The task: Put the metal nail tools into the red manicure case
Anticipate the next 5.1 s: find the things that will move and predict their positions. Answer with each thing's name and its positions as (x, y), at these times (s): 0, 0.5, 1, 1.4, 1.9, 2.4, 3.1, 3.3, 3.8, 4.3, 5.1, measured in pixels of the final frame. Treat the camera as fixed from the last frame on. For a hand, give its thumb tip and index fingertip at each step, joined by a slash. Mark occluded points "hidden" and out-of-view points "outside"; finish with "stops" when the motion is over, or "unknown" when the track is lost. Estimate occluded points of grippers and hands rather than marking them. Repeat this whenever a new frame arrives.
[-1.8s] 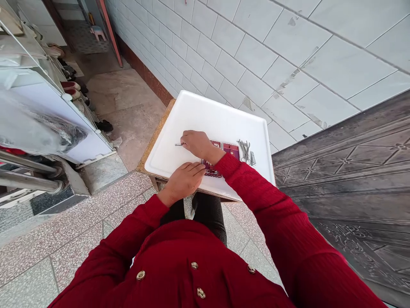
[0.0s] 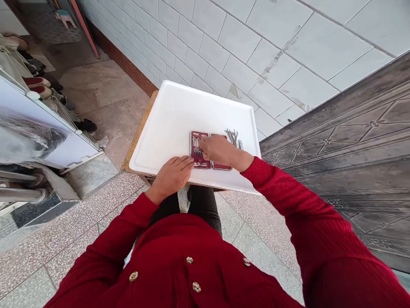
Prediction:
small silver nail clipper: (199, 148) (203, 157) (202, 157) (198, 160) (196, 159) (199, 158) stops
left hand: (189, 170)/(196, 165) (190, 170)/(196, 166) (190, 170)/(197, 165) (190, 170)/(196, 166) (189, 168)/(196, 164) (191, 165)/(197, 161) (203, 128)/(203, 130) (204, 128)/(204, 130) (199, 127)/(200, 129) (200, 127)/(201, 131) (199, 129)/(201, 133)
right hand: (204, 151)/(201, 150) (208, 158)/(206, 161) (207, 160)/(206, 161) (202, 159)/(203, 164) (197, 162)/(194, 160) (196, 159)/(195, 161) (241, 143)/(236, 142) (232, 154)/(229, 155) (227, 154)/(225, 157) (233, 137)/(233, 140) (236, 135)/(233, 134)

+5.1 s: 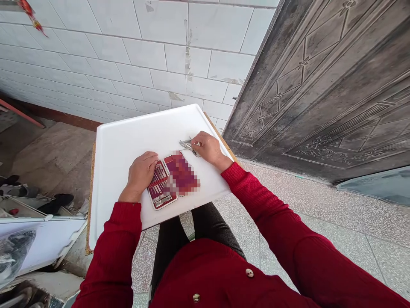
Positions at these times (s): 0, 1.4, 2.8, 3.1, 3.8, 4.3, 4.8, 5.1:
slim metal nail file: hidden hidden (180, 153) (180, 153) (177, 159) (179, 159) (182, 162) (185, 163)
left hand: (154, 160)/(160, 161) (155, 161)/(161, 162) (156, 159)/(160, 157) (177, 163)/(179, 167) (174, 162)/(177, 168) (178, 164)/(181, 166) (160, 158)/(164, 161) (157, 159)/(160, 162)
right hand: (194, 145)/(191, 145) (186, 148)/(186, 151) (177, 159)/(179, 153) (174, 158)/(177, 156) (172, 160)/(178, 159) (172, 156)/(180, 157) (176, 156)/(184, 158) (178, 158)/(182, 158)

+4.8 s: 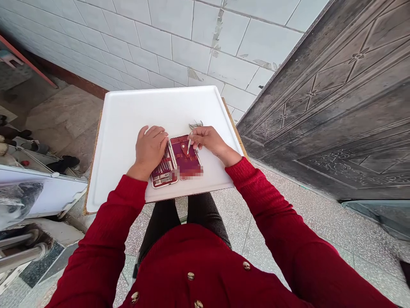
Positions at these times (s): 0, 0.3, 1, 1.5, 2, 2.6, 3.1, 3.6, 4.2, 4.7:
slim metal nail file: (189, 145) (191, 147) (190, 148) (190, 149) (190, 148) (190, 148) (190, 151) (190, 155) stops
right hand: (184, 137)/(191, 141) (185, 140)/(189, 141) (185, 142)/(189, 139) (185, 140)/(189, 137) (185, 140)/(189, 138) (184, 139)/(188, 140) (187, 140)/(187, 142) (187, 144)/(188, 149) (202, 126)/(201, 131) (204, 136)/(206, 139)

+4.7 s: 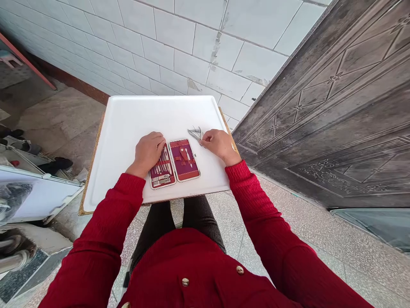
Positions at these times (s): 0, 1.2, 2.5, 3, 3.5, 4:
short metal nail tool: hidden (201, 142) (190, 148) (190, 148) (190, 150) (190, 153)
right hand: (202, 141)/(204, 144) (205, 143)/(204, 146) (188, 152)/(183, 138) (185, 148)/(185, 137) (184, 148)/(184, 138) (185, 148)/(183, 143)

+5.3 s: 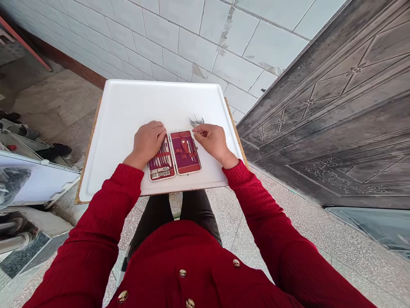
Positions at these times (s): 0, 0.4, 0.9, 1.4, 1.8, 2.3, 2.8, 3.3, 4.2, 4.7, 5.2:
metal tweezers: hidden (198, 121) (198, 121) (195, 120) (193, 120) (190, 130) (191, 137) (193, 141) (194, 139) (194, 141) (193, 145)
right hand: (196, 134)/(191, 134) (208, 123)/(204, 124) (204, 126)/(203, 131) (198, 124)/(199, 129) (193, 126)/(197, 129) (191, 136)/(186, 118) (191, 141)/(187, 139) (184, 138)/(191, 143) (186, 136)/(185, 129) (186, 132)/(187, 133) (188, 136)/(189, 136)

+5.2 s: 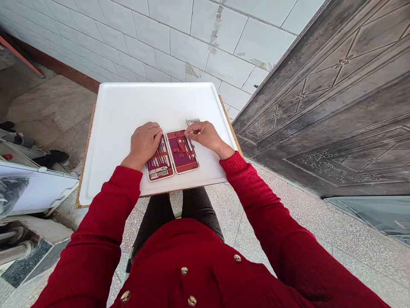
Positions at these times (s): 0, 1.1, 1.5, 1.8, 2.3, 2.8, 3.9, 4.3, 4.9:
metal cuticle nipper: (192, 122) (192, 122) (192, 122) (192, 122) (192, 122) (190, 127) (190, 126) (184, 130) (187, 135)
left hand: (161, 132)/(164, 137) (161, 132)/(164, 137) (160, 132)/(163, 137) (161, 132)/(163, 138) (160, 132)/(163, 138) (159, 132)/(163, 138) (177, 141)/(181, 143) (179, 143)/(180, 149) (178, 139)/(181, 144)
right hand: (184, 135)/(185, 136) (192, 145)/(192, 142) (193, 162)/(192, 154) (192, 160)/(192, 154) (203, 130)/(202, 133) (199, 127)/(201, 129) (188, 125)/(187, 115) (185, 126)/(181, 115) (182, 132)/(176, 125)

